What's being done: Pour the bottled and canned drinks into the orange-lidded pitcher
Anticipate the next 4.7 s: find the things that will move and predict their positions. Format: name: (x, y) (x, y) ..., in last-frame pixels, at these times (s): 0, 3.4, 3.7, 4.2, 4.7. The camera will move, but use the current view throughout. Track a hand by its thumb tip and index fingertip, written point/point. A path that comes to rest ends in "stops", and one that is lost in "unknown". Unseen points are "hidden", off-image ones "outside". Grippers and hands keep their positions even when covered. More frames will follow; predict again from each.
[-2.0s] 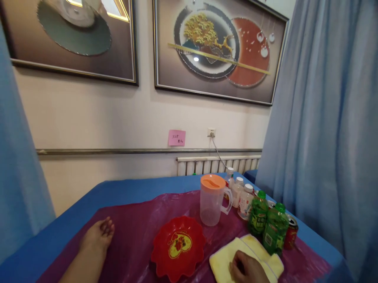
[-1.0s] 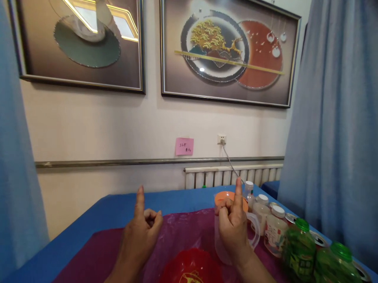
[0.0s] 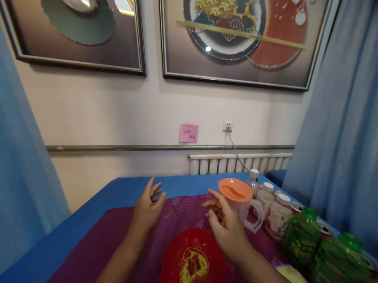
clear plastic pitcher: (237, 209) (230, 204) (237, 211) (241, 212) (241, 211)
orange pitcher lid: (235, 189) (235, 189) (238, 184) (247, 186) (247, 185)
left hand: (164, 193)/(153, 178) (162, 282)/(156, 265) (183, 230)/(176, 217) (238, 193)/(241, 190) (239, 188)/(237, 189)
right hand: (210, 212)/(208, 192) (241, 199)/(242, 200) (250, 197)/(250, 208) stops

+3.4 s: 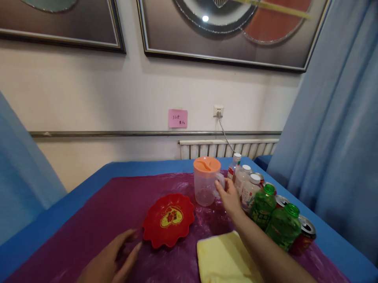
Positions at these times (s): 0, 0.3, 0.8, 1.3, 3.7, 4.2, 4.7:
clear plastic pitcher: (206, 186) (210, 192) (212, 192) (212, 192) (211, 197) stops
orange pitcher lid: (207, 164) (211, 168) (220, 170) (220, 168) (119, 228) stops
red scalloped plate: (169, 219) (169, 219) (169, 219) (169, 219) (174, 221) (175, 193) (177, 162)
left hand: (138, 246)/(137, 234) (158, 207)/(154, 197) (214, 176)/(217, 174) (215, 172)/(213, 173) (146, 231)/(142, 232) unknown
right hand: (216, 181)/(219, 182) (223, 179)/(224, 189) (226, 181)/(226, 190) (225, 181)/(225, 189) (229, 192)/(226, 192) (229, 191)/(226, 193) (225, 192)/(223, 194)

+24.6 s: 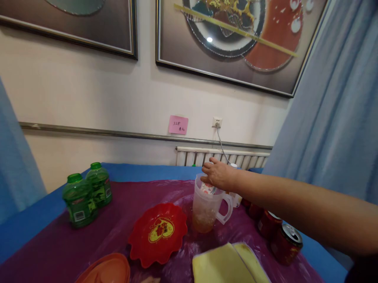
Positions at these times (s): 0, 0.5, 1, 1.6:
clear bottle with white and pink label: (209, 186) (212, 183) (233, 178) (218, 230)
white bottle cap: hidden hidden (178, 217) (198, 226)
right hand: (207, 182)/(207, 181) (213, 176)/(211, 175) (234, 190)/(234, 175) (221, 242)/(227, 219)

